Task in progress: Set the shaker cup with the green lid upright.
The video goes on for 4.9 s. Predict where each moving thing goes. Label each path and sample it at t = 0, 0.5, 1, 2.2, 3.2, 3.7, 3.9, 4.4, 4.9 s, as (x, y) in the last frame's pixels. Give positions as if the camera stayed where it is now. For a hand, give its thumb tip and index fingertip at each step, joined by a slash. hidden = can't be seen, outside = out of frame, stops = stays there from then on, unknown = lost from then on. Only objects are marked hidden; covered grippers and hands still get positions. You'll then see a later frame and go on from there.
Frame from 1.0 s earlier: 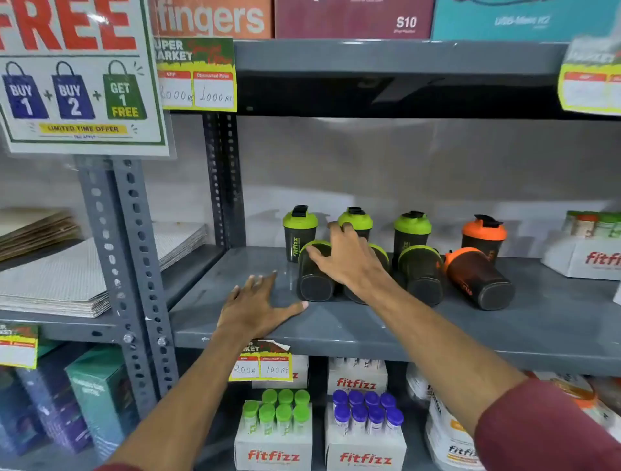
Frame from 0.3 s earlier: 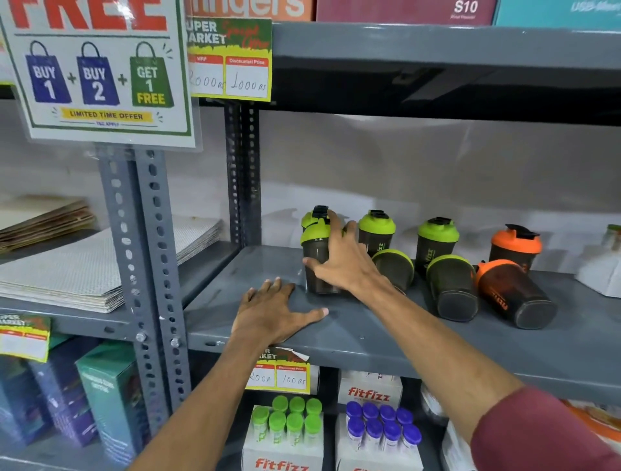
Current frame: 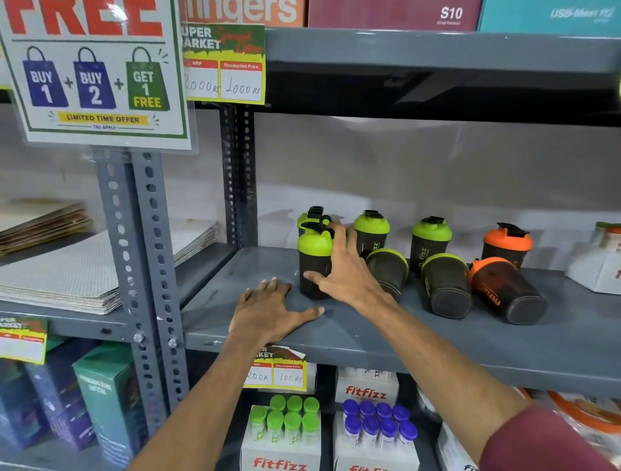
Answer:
black shaker cup with green lid: (445, 286) (445, 286) (445, 286) (445, 286) (445, 286) (446, 286) (440, 283) (442, 284) (447, 270)
left hand: (321, 309)/(291, 283) (322, 307)/(291, 284) (322, 307)/(293, 288) (384, 324)/(353, 303) (383, 322)/(354, 303) (430, 332)/(402, 309) (452, 329)/(423, 308) (448, 326)/(424, 291) (449, 326)/(428, 289)
right hand: (302, 277)/(326, 228) (295, 248)/(324, 219) (345, 250)/(303, 241) (363, 263)/(388, 232) (388, 235)/(388, 227) (431, 257)/(455, 256) (420, 266)/(447, 252) (427, 274)/(445, 269) (437, 283)/(468, 251)

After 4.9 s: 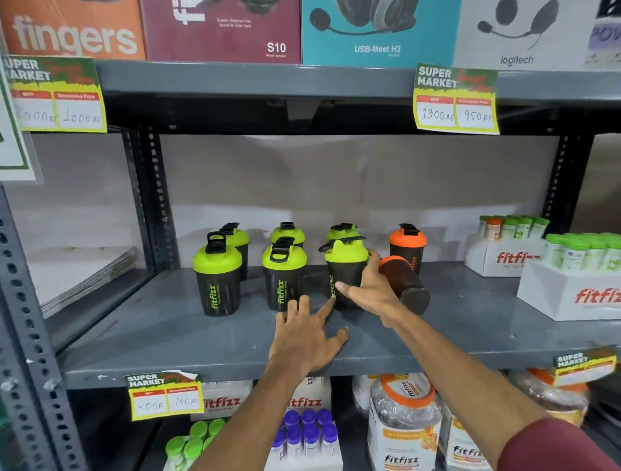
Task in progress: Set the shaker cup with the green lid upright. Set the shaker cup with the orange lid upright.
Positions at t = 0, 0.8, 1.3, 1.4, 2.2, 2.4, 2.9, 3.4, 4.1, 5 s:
black shaker cup with orange lid: (405, 284) (405, 284) (399, 286) (399, 286) (424, 273) (426, 274) (420, 274) stops
left hand: (345, 325)/(330, 292) (343, 324)/(324, 295) (352, 329)/(327, 304) (368, 334)/(341, 311) (424, 334)/(395, 313) (424, 333)/(395, 312) (423, 334)/(394, 312) (403, 303)/(361, 294) (373, 289)/(327, 284) (233, 291)/(168, 292)
right hand: (337, 286)/(365, 252) (344, 248)/(355, 229) (389, 233)/(400, 234) (383, 258)/(409, 258) (415, 284)/(453, 252) (439, 243)/(457, 236) (435, 237)/(425, 236) (467, 242)/(453, 244) (402, 289)/(436, 278) (269, 306)/(313, 283)

